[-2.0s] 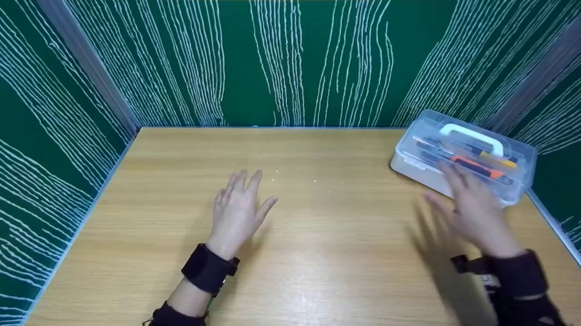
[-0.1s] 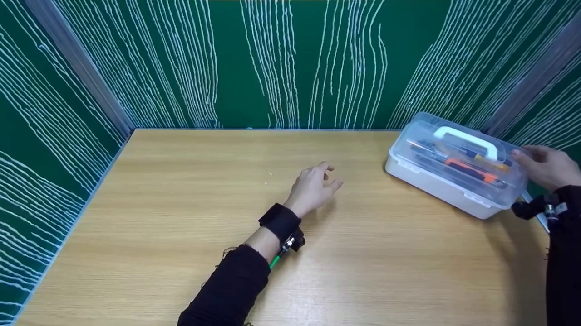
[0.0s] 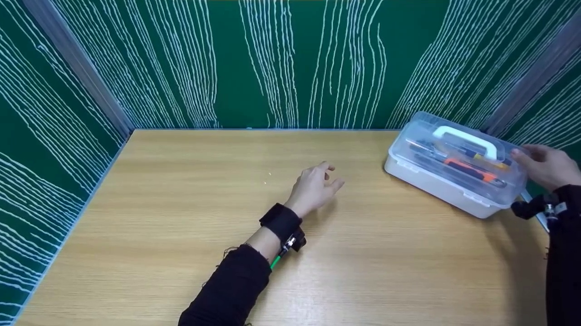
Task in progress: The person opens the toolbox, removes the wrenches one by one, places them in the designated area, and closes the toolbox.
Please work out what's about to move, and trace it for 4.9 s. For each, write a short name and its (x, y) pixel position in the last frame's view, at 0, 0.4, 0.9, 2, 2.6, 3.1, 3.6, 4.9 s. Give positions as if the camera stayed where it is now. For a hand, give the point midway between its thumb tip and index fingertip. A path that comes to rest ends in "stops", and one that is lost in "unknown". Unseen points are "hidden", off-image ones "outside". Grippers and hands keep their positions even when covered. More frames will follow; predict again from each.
white toolbox with clear lid: (456, 165) (434, 167) (409, 169) (366, 179) (350, 186) (340, 193) (330, 199) (328, 210)
orange-handled adjustable wrench: (457, 165) (436, 166) (411, 169) (368, 179) (352, 186) (338, 193) (320, 198) (313, 207)
left hand: (351, 172) (354, 171) (351, 169) (330, 166) (314, 168) (300, 163) (289, 158) (305, 152)
right hand: (534, 146) (505, 143) (472, 144) (424, 150) (412, 160) (410, 179) (397, 201) (382, 246)

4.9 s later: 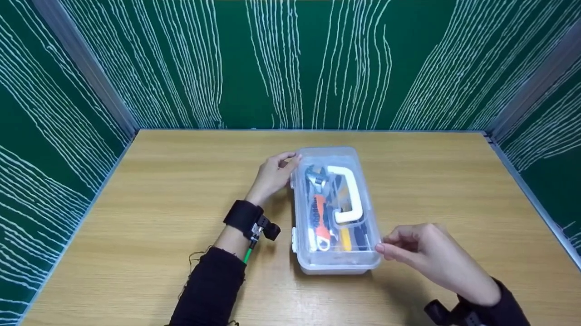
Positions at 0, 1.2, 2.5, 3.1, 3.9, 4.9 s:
left hand: (311, 153) (310, 160) (333, 220) (357, 251) stops
right hand: (389, 247) (387, 257) (385, 205) (374, 205) (372, 207) (370, 210)

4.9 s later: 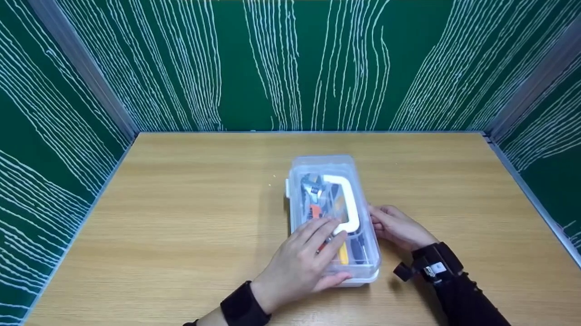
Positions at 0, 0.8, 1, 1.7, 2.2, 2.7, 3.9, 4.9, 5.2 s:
left hand: (361, 253) (360, 255) (360, 255) (359, 255) (359, 254) (333, 216) (312, 201) stops
right hand: (370, 211) (374, 211) (375, 211) (380, 205) (386, 203) (395, 207) (385, 217) (379, 206) (378, 205)

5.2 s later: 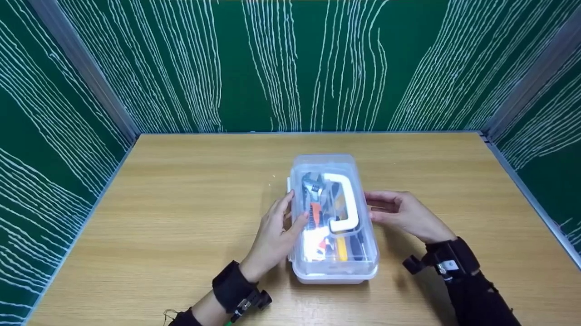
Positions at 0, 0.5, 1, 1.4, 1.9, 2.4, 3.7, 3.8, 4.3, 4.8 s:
white toolbox with clear lid: (331, 218) (330, 217) (330, 216) (327, 214) (328, 214) (326, 212) (324, 212) stops
left hand: (312, 199) (311, 199) (321, 201) (381, 245) (378, 242) (375, 239) (358, 238) (357, 238) (344, 234) (327, 234)
right hand: (377, 203) (374, 199) (376, 193) (376, 191) (376, 191) (370, 200) stops

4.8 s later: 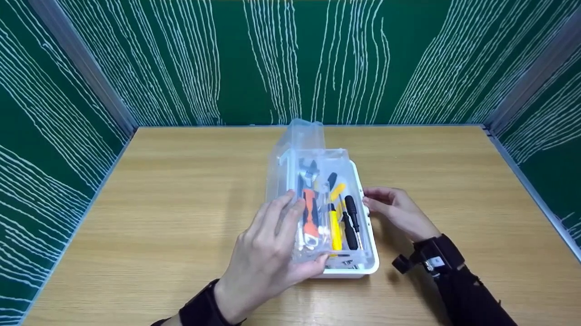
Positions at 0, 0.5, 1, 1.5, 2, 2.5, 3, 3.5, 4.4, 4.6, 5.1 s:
white toolbox with clear lid: (321, 206) (321, 205) (320, 205) (316, 207) (310, 207) (305, 208) stops
left hand: (328, 229) (316, 226) (304, 226) (293, 226) (277, 222) (265, 222) (251, 223) (238, 224) (231, 223) stops

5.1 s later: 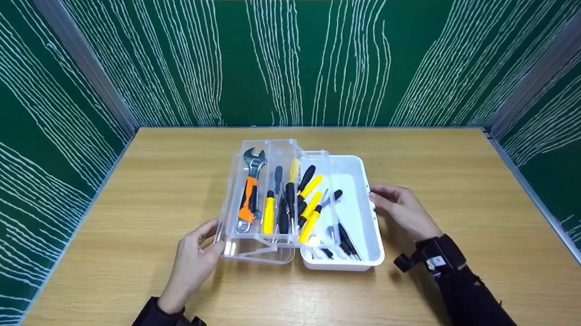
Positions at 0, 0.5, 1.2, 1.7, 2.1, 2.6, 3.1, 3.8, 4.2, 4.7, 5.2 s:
left hand: (234, 227) (240, 234) (230, 228) (227, 199) (241, 184) (254, 176) (262, 170) (267, 168) (267, 168) (266, 168) (262, 166)
right hand: (378, 189) (379, 188) (379, 187) (386, 182) (386, 179) (381, 182) (376, 186) stops

